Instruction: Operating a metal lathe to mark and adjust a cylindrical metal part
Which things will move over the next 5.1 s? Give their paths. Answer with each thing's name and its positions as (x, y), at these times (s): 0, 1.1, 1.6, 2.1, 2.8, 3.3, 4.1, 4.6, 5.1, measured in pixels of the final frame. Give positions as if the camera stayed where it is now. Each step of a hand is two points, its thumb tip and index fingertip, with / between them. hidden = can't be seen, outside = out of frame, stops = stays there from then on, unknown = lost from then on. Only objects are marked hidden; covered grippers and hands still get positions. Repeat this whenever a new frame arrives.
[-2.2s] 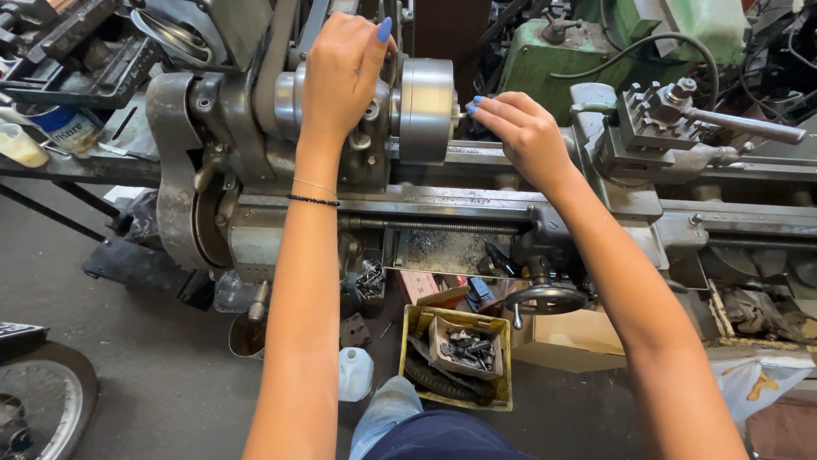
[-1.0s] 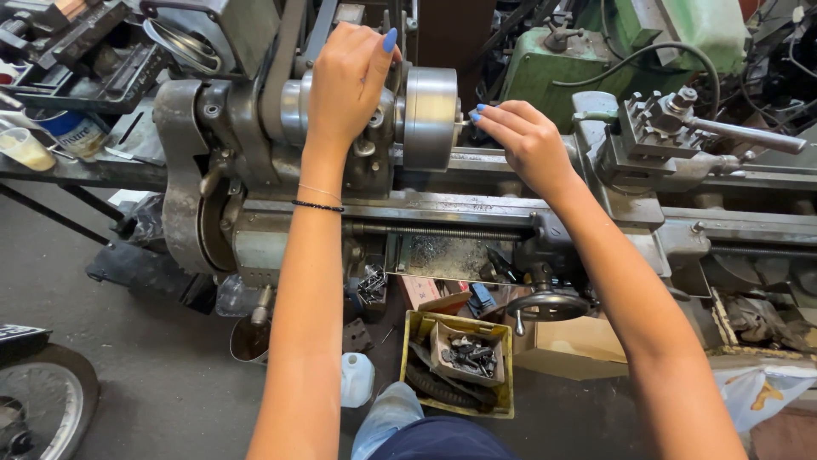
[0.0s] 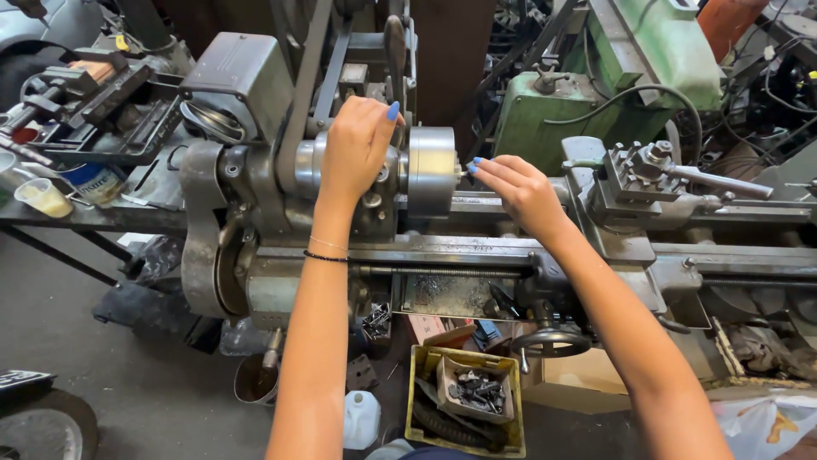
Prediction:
left hand: (395, 113)/(399, 128) (396, 117)/(398, 133) (398, 117)/(401, 132) (398, 117)/(401, 131) (396, 116)/(400, 130) (397, 117)/(399, 127) (288, 152)/(272, 129) (211, 106)/(185, 110) (219, 118)/(210, 106)
right hand: (497, 176)/(475, 170) (494, 180)/(474, 173) (494, 180)/(475, 172) (493, 180)/(474, 171) (496, 178)/(475, 171) (509, 166)/(486, 160) (447, 298)/(438, 289) (340, 254)/(333, 248) (188, 128)/(143, 115)

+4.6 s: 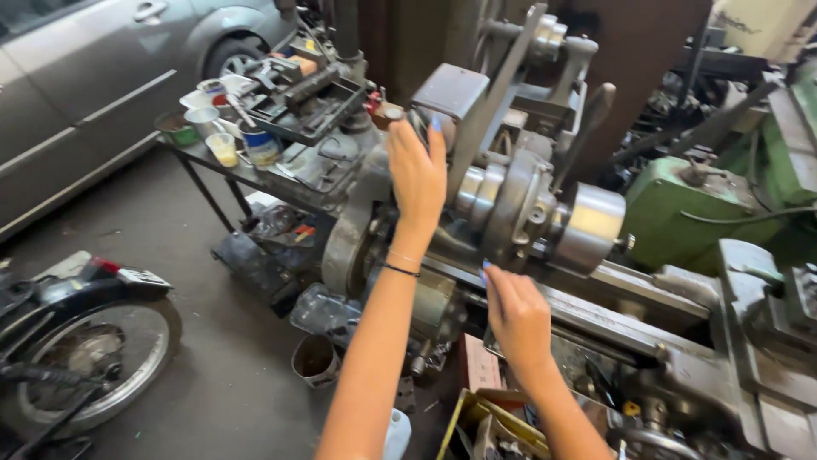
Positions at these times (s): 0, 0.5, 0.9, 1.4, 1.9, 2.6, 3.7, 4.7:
left hand: (435, 122)/(412, 120) (431, 132)/(424, 120) (430, 145)/(422, 129) (470, 244)/(467, 221) (532, 307)/(538, 293) stops
right hand: (487, 277)/(483, 270) (418, 135)/(395, 117) (414, 137)/(397, 118) (506, 243)/(504, 223) (621, 317)/(620, 304) (637, 241)/(647, 222) (670, 228)/(656, 216) (678, 234)/(640, 234)

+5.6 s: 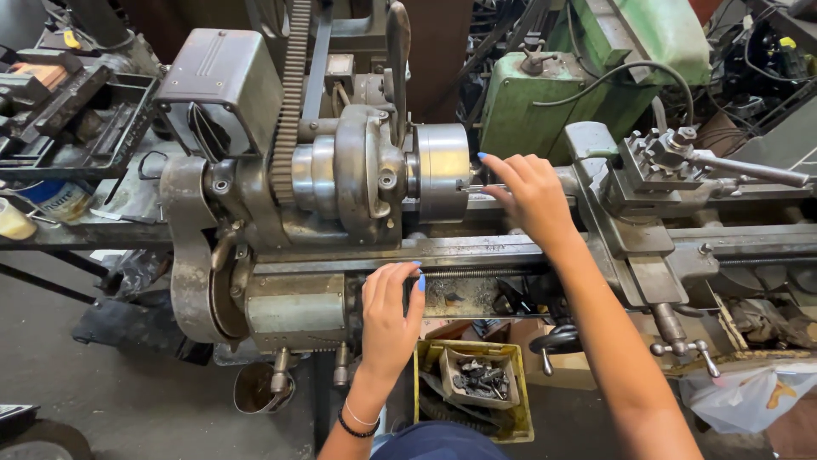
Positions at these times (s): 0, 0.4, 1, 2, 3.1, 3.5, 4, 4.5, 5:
left hand: (417, 284)/(417, 266) (415, 283)/(416, 265) (417, 284)/(416, 265) (417, 286)/(415, 270) (423, 283)/(422, 266) (436, 285)/(434, 266) (433, 288)/(433, 269) (432, 290)/(433, 272) (428, 295)/(427, 278)
right hand: (486, 183)/(484, 157) (486, 183)/(490, 159) (486, 186)/(491, 152) (487, 188)/(498, 145) (489, 186)/(501, 144) (490, 187)/(504, 140) (490, 187)/(504, 136) (486, 186)/(491, 131) (523, 163)/(508, 136)

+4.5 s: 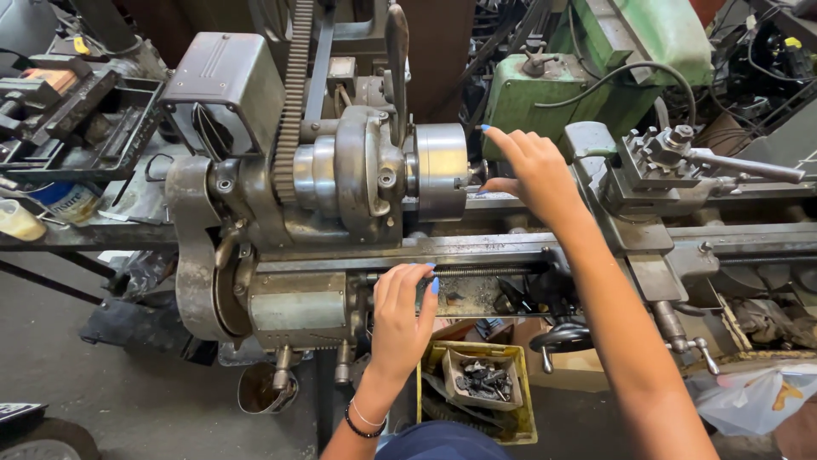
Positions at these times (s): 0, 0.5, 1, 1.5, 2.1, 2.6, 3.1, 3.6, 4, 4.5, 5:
left hand: (431, 286)/(432, 268) (427, 290)/(426, 274) (425, 295)/(424, 277) (426, 296)/(425, 280) (425, 297)/(424, 280) (427, 297)/(426, 281) (429, 296)/(427, 280) (427, 296)/(426, 279) (427, 294)/(424, 276) (417, 301)/(414, 284) (307, 257)/(304, 237)
right hand: (485, 184)/(489, 130) (521, 161)/(506, 135) (515, 186)/(486, 159) (523, 171)/(482, 158) (532, 159)/(480, 159) (528, 155)/(478, 160) (527, 157)/(476, 165) (526, 183)/(489, 168) (476, 276)/(481, 284) (471, 295)/(469, 298) (405, 276)/(393, 266)

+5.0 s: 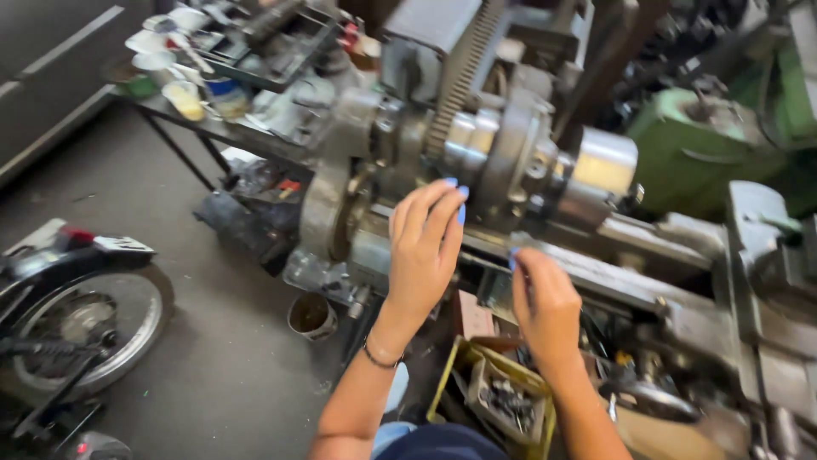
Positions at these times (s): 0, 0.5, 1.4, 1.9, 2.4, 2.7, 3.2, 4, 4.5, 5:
small piece of sandpaper: (520, 241) (434, 57) (434, 68) (744, 55) (652, 189) (651, 191) (645, 192) stops
left hand: (458, 212)/(466, 193) (422, 46)/(404, 49) (381, 42)/(384, 61) (474, 57)/(456, 34) (615, 87)/(614, 85) (602, 81)/(602, 86) (596, 82)/(594, 91) (592, 87)/(591, 95) (626, 113)/(616, 125) (621, 109)/(615, 122)
right hand: (520, 267)/(514, 252) (445, 74)/(442, 67) (445, 81)/(442, 80) (751, 76)/(741, 55) (658, 202)/(659, 187) (661, 205)/(658, 186) (656, 209)/(652, 189) (655, 213)/(649, 194) stops

